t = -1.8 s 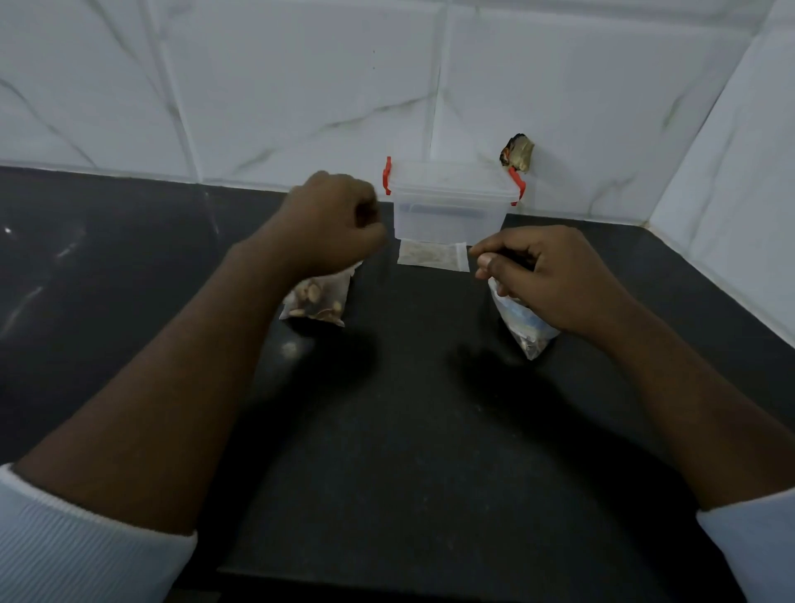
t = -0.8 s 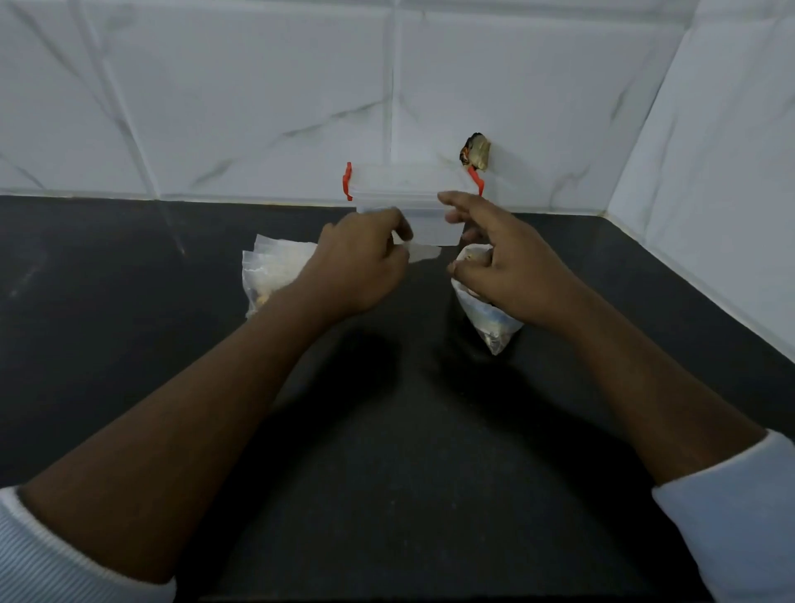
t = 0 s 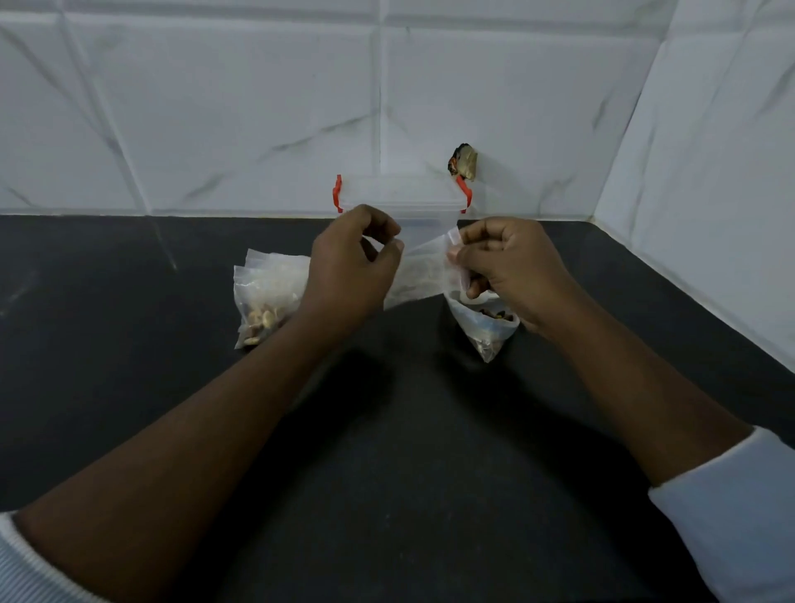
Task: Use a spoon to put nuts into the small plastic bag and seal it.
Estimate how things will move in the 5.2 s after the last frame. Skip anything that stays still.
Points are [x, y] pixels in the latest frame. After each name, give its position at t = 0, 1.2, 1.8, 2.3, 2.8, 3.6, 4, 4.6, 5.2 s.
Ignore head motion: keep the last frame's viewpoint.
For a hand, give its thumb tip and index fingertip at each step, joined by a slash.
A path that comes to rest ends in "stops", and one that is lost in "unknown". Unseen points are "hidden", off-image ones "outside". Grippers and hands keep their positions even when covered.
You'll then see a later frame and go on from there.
small clear zip bag: [420, 272] [423, 280] [419, 287] [417, 294] [420, 294] [421, 281] [429, 262] [420, 270] [424, 270]
left hand: [398, 242]/[394, 233] [414, 262]/[417, 251] [421, 261]/[408, 243] [420, 262]/[384, 235] [427, 260]/[423, 242] [448, 307]/[431, 243] [388, 259]/[383, 230] [394, 254]/[368, 226] [407, 250]/[399, 243]
right hand: [454, 252]/[455, 250] [426, 269]/[420, 245] [434, 266]/[430, 248] [451, 263]/[437, 267] [443, 280]/[427, 270] [431, 282]/[420, 260] [447, 270]/[442, 249] [457, 267]/[448, 251] [451, 264]/[451, 265]

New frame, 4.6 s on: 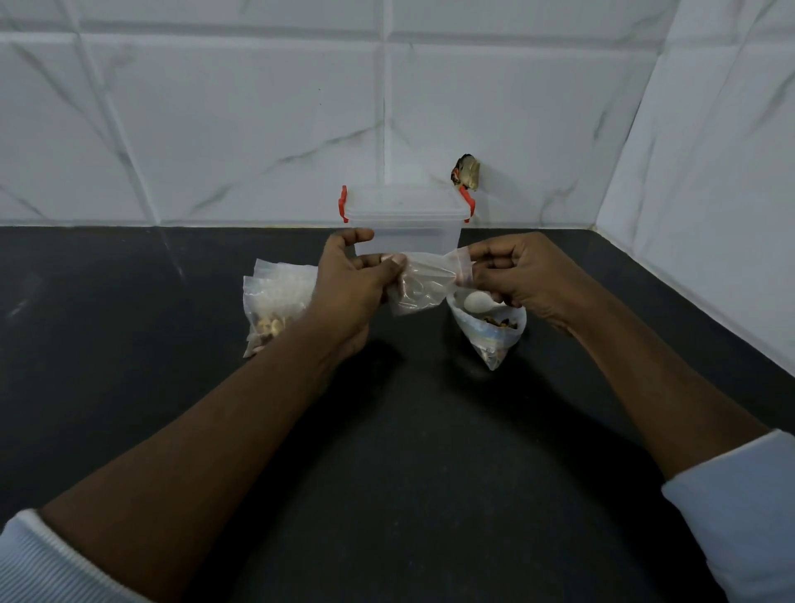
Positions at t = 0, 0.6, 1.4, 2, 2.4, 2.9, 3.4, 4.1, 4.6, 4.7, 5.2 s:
small clear zip bag: [426, 280] [429, 280] [426, 285] [442, 279] [445, 277] [440, 273] [448, 265] [439, 275] [438, 262] [442, 271] [419, 267]
large open zip bag of nuts: [488, 328] [488, 328] [488, 328] [488, 328] [488, 328] [488, 328] [488, 328] [488, 328] [488, 328] [488, 328] [485, 283]
small white plastic spoon: [484, 302] [484, 302] [484, 302] [484, 302] [484, 302] [484, 302] [484, 302] [484, 302] [484, 302] [499, 297] [502, 268]
left hand: [400, 263]/[374, 236] [413, 260]/[405, 252] [456, 291]/[419, 246] [397, 260]/[409, 264] [410, 269]/[417, 271] [402, 261]/[401, 253] [412, 288]/[401, 258] [455, 286]/[446, 257] [462, 271]/[445, 251] [470, 277]/[446, 263] [445, 281]/[422, 257]
right hand: [462, 276]/[453, 261] [457, 273]/[456, 274] [449, 286]/[438, 282] [456, 280]/[449, 274] [457, 276]/[449, 271] [460, 271]/[453, 270] [467, 267]/[464, 261] [436, 282]/[436, 279] [515, 267]/[509, 264] [522, 301]/[519, 292] [534, 267]/[529, 275]

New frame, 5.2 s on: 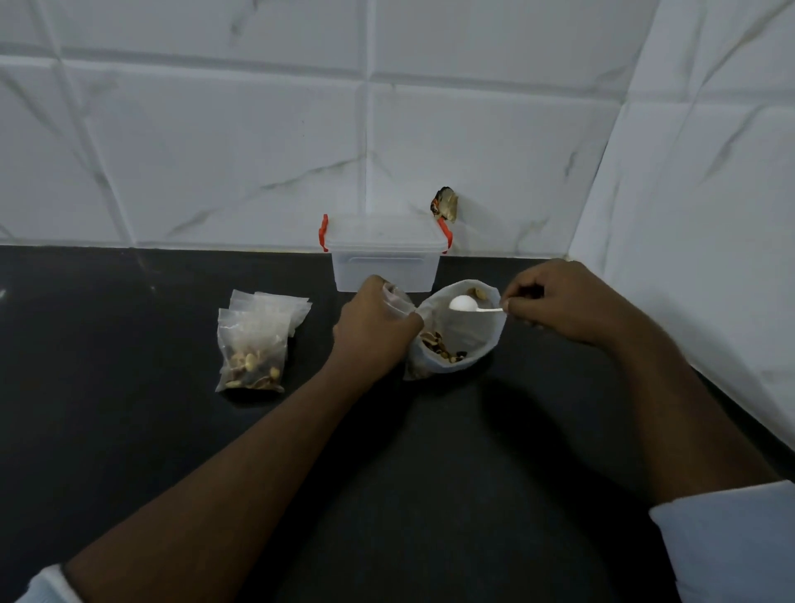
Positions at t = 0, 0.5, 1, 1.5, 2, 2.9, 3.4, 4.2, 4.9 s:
small clear zip bag: [396, 301] [400, 304] [395, 306] [393, 306] [396, 307] [387, 306] [392, 307] [399, 307] [411, 317]
large open zip bag of nuts: [455, 329] [462, 332] [470, 324] [467, 322] [454, 334] [453, 336] [457, 334] [456, 329] [453, 336]
small white plastic spoon: [475, 307] [520, 255] [554, 235] [534, 235] [483, 302] [455, 324] [479, 324] [468, 329] [445, 305]
left hand: [421, 315]/[400, 290] [416, 321]/[403, 292] [413, 319]/[404, 300] [412, 316]/[404, 303] [424, 318]/[401, 301] [410, 323]/[389, 298] [415, 321]/[394, 295] [423, 322]/[405, 296] [434, 331]/[416, 297]
right hand: [507, 303]/[502, 310] [522, 261]/[524, 287] [513, 281]/[543, 278] [503, 274]/[523, 277] [495, 272]/[500, 290] [483, 319]/[469, 314] [498, 317]/[491, 319] [484, 321]/[479, 325] [466, 302]/[451, 305]

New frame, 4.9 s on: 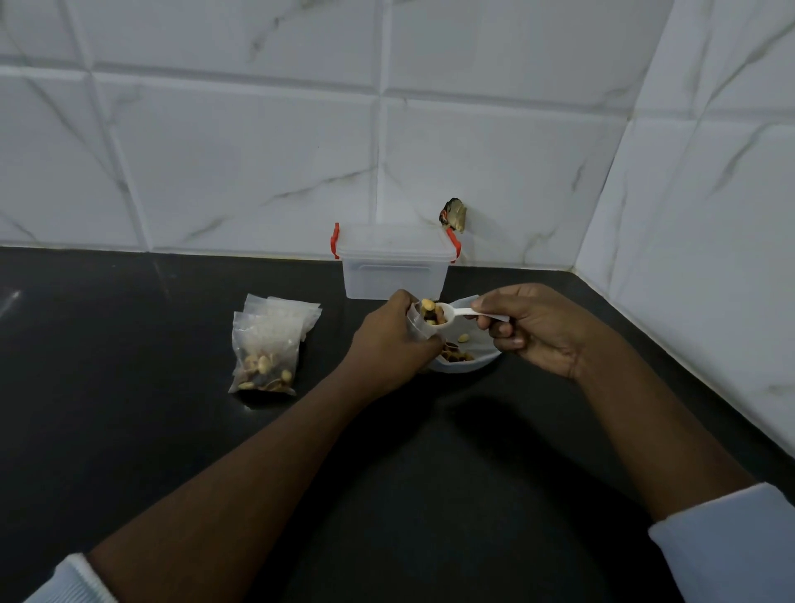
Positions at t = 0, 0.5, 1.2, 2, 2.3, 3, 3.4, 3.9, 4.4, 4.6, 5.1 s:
small clear zip bag: [420, 323] [411, 318] [406, 314] [408, 319] stops
small white plastic spoon: [455, 312] [422, 311] [453, 338] [479, 325] [475, 327] [484, 310] [426, 312] [470, 333] [474, 327] [469, 326] [462, 298]
left hand: [443, 337]/[425, 305] [435, 321]/[414, 303] [427, 325]/[411, 305] [427, 327]/[412, 304] [428, 329]/[416, 306] [437, 322]/[417, 302] [439, 329]/[419, 304] [433, 332]/[421, 305] [434, 334]/[422, 308] [435, 336]/[423, 307] [438, 324]/[420, 302]
right hand: [475, 310]/[460, 313] [446, 314]/[435, 304] [489, 336]/[464, 332] [513, 322]/[489, 320] [496, 320]/[480, 322] [516, 312]/[502, 310] [466, 325]/[452, 313] [501, 335]/[479, 328] [489, 316]/[480, 321] [483, 317]/[476, 322] [496, 301]/[481, 298]

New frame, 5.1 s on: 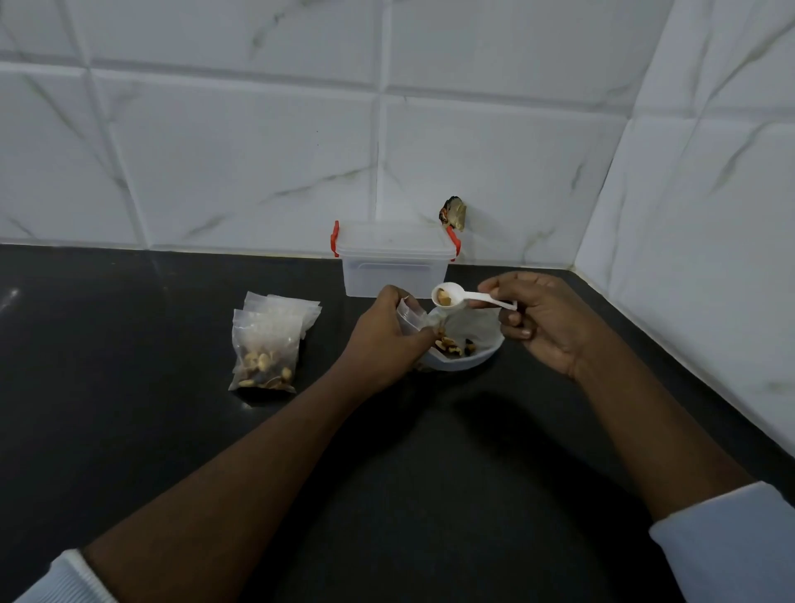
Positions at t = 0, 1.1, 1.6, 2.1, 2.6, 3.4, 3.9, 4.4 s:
small white plastic spoon: [462, 296] [460, 330] [475, 324] [469, 323] [426, 313] [452, 342] [472, 333] [488, 322]
right hand: [496, 299]/[482, 297] [491, 330]/[471, 326] [494, 318]/[479, 321] [493, 319]/[483, 320] [461, 317]/[447, 313] [481, 338]/[463, 337] [499, 330]/[478, 328] [508, 318]/[492, 320]

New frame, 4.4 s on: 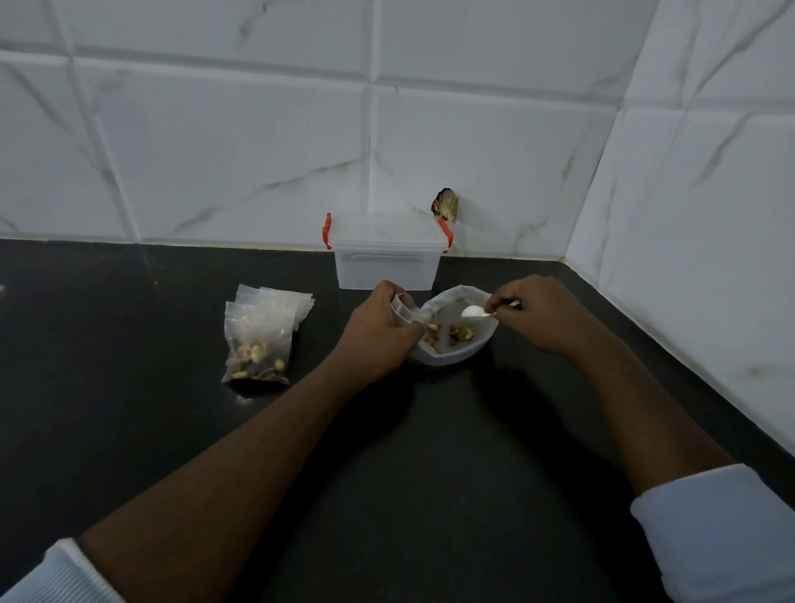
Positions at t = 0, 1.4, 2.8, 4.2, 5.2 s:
small white plastic spoon: [479, 312] [422, 306] [460, 321] [445, 338] [445, 336]
left hand: [422, 316]/[413, 297] [427, 323]/[411, 293] [425, 318]/[413, 293] [424, 317]/[412, 291] [428, 341]/[418, 295]
right hand: [499, 308]/[484, 310] [455, 316]/[441, 302] [481, 315]/[473, 318] [469, 335]/[448, 333] [464, 328]/[455, 335]

